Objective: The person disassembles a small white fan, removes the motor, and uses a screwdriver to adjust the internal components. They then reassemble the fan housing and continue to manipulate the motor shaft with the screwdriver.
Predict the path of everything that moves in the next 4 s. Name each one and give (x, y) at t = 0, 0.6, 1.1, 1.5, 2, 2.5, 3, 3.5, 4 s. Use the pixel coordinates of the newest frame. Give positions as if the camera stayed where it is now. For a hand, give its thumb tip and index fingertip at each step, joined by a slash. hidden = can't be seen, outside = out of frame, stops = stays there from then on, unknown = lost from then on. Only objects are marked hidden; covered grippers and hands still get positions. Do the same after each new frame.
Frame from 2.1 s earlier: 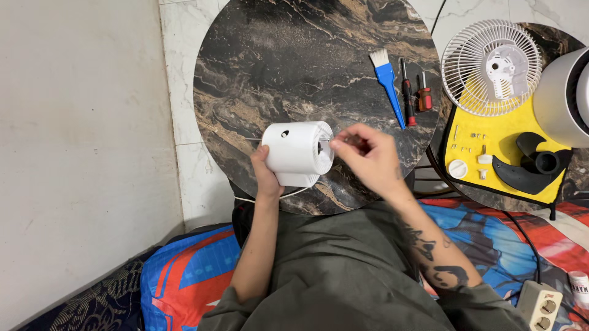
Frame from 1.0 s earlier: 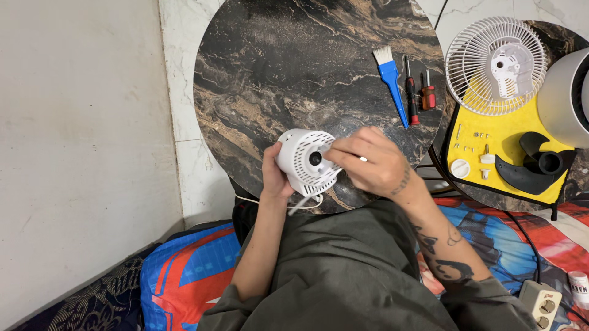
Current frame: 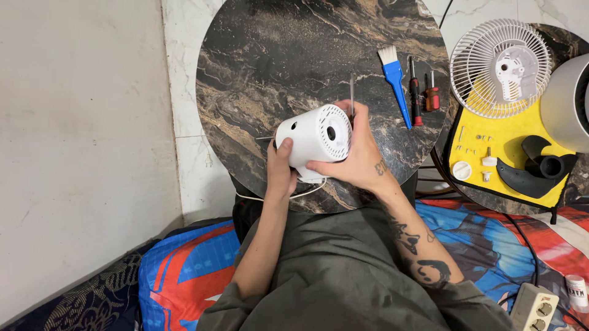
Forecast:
white vented motor housing: (313, 138) (348, 70) (337, 71) stops
long screwdriver with red handle: (352, 103) (381, 28) (379, 87) (372, 108) (381, 115) stops
long silver screw: hidden hidden (344, 122) (344, 122) (343, 123) (332, 150) (336, 153) (345, 153) (340, 153)
left hand: (286, 141)/(293, 128) (257, 132)/(294, 128) (259, 123)/(303, 121) (261, 122)/(303, 122) (266, 126)/(303, 122) (268, 134)/(299, 120) (273, 145)/(292, 123) (279, 150)/(290, 125) (284, 155)/(290, 126)
right hand: (312, 166)/(343, 104) (335, 91)/(378, 37) (379, 110)/(396, 87) (378, 125)/(382, 107) (348, 123)/(350, 119) (341, 153)/(341, 146) (343, 157)/(352, 154) (350, 159)/(352, 149) (350, 151)/(352, 150)

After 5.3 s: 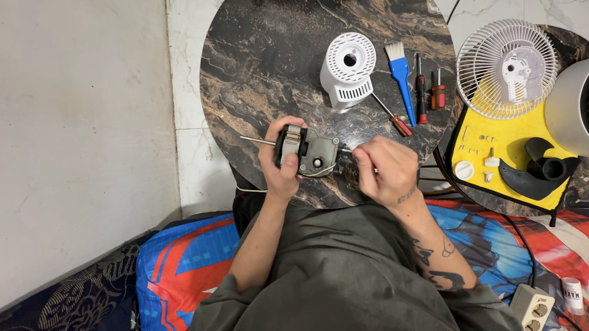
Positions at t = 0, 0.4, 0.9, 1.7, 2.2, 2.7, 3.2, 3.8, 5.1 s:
fan motor with shaft and wires: (307, 153) (307, 152) (307, 152) (309, 151) (308, 152) (318, 147) (329, 145) (328, 144) (325, 142)
long silver screw: (348, 151) (352, 148) (348, 149) (349, 148) (347, 147) (357, 144) (366, 145) (375, 144) (371, 143)
left hand: (294, 154)/(297, 123) (292, 153)/(295, 121) (294, 155)/(295, 123) (293, 150)/(299, 122) (299, 156)/(296, 124) (310, 150)/(306, 123) (322, 140)/(321, 121) (319, 134)/(318, 122) (315, 133)/(316, 123)
right hand: (356, 145)/(360, 152) (354, 152)/(361, 138) (357, 144)/(360, 146) (356, 147)/(360, 145) (353, 145)/(358, 144) (365, 147)/(365, 147) (366, 148)/(366, 156) (369, 146)/(376, 147) (370, 143)/(368, 149)

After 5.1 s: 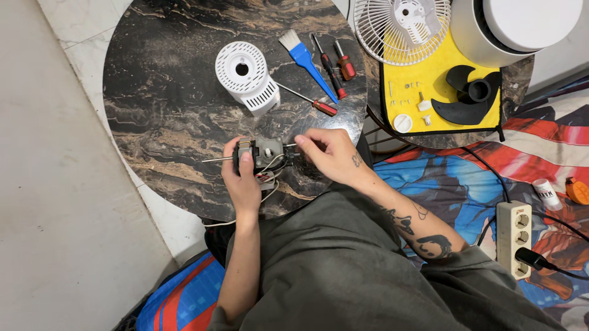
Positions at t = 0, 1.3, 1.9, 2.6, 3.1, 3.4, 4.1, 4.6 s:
fan motor with shaft and wires: (260, 155) (259, 165) (255, 171) (259, 175) (263, 180) (265, 184) (264, 193) (257, 194)
long silver screw: (291, 145) hidden (406, 80) (396, 86) stops
small silver screw: (416, 84) hidden hidden hidden (294, 177) (295, 181) (299, 191) (295, 183)
left hand: (246, 152)/(245, 141) (225, 152)/(246, 143) (225, 154)/(263, 146) (222, 166)/(254, 151) (228, 175)/(251, 153) (232, 178)/(254, 155) (238, 192)/(258, 160) (242, 205)/(244, 163)
right hand: (298, 141)/(301, 146) (403, 85)/(405, 82) (418, 87)/(417, 84) (313, 174)/(316, 166) (301, 178)/(299, 170) (299, 186)/(300, 176) (304, 199)/(306, 187) (304, 187)/(300, 179)

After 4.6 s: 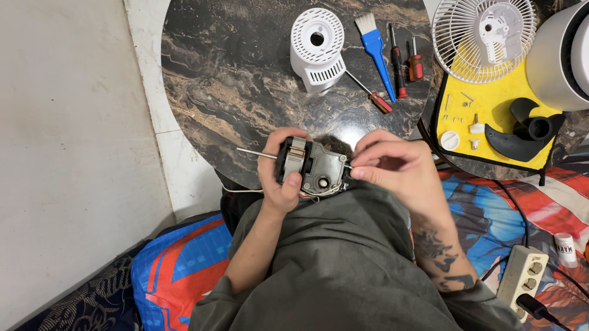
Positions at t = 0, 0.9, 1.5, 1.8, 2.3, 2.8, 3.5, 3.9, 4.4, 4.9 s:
white vented motor housing: (318, 48) (318, 48) (318, 48) (318, 48) (318, 48) (304, 57) (318, 109) (309, 123) (306, 132) (296, 134)
fan motor with shaft and wires: (311, 167) (313, 171) (303, 147) (294, 137) (274, 125) (277, 121) (280, 128) (283, 131) (293, 132) (303, 133)
small silver screw: (349, 167) (350, 166) (331, 139) (323, 128) hidden hidden (357, 103) (344, 119) hidden hidden
left hand: (298, 174)/(301, 133) (301, 183)/(298, 139) (286, 145)/(290, 124) (280, 134)/(282, 118) (241, 115)/(263, 109) (244, 106)/(283, 105) (261, 105)/(295, 100) (264, 111)/(300, 99) (272, 130)/(290, 107) (250, 131)/(276, 109)
right hand: (356, 174)/(355, 165) (356, 169)/(357, 160) (339, 143)/(338, 139) (330, 132)/(329, 128) (327, 45)/(327, 41) (300, 36)/(300, 28) (369, 92)/(362, 93) (349, 112)/(344, 110) (366, 125)/(352, 123) (347, 136)/(344, 108)

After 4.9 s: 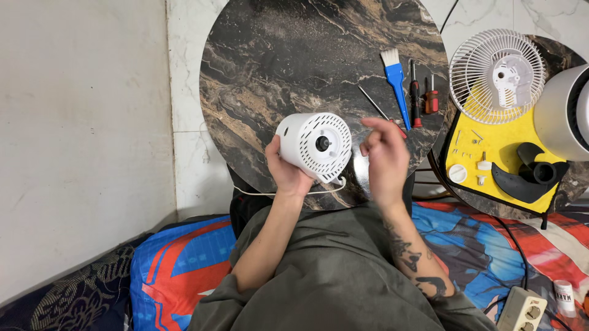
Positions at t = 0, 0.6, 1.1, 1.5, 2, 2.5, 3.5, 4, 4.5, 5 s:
white vented motor housing: (313, 145) (320, 152) (325, 148) (324, 147) (322, 145) (332, 131) (334, 117) (333, 120) (337, 125) (340, 132)
fan motor with shaft and wires: (322, 143) (327, 158) (332, 147) (330, 147) (326, 145) (294, 154) (300, 152) (298, 151) (297, 141) (298, 133)
left hand: (273, 135)/(299, 119) (271, 137)/(322, 118) (275, 135)/(312, 122) (280, 131)/(311, 120) (281, 132)/(311, 120) (276, 127)/(306, 117) (273, 122)/(312, 112) (271, 124)/(310, 113) (273, 126)/(305, 115) (290, 131)/(309, 114)
right hand: (369, 149)/(367, 124) (312, 179)/(346, 127) (314, 173)/(352, 124) (314, 173)/(351, 125) (312, 171)/(349, 120) (331, 161)/(355, 122) (340, 142)/(353, 104) (341, 147)/(357, 99) (342, 150)/(377, 86) (345, 159)/(375, 97)

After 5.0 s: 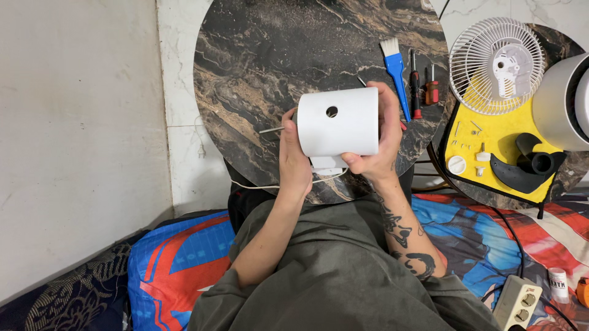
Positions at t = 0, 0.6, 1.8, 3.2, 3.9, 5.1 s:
white vented motor housing: (338, 124) (322, 129) (318, 138) (315, 138) (311, 143) (309, 153)
fan motor with shaft and wires: (294, 126) hidden (320, 141) (319, 141) (315, 146) (310, 152)
left hand: (286, 124)/(306, 107) (270, 124)/(298, 107) (275, 121)/(310, 108) (277, 125)/(308, 111) (273, 129)/(304, 113) (262, 142)/(308, 122)
right hand: (343, 152)/(373, 87) (321, 157)/(359, 89) (301, 166)/(348, 99) (297, 168)/(342, 101) (298, 171)/(340, 107) (401, 151)/(384, 143)

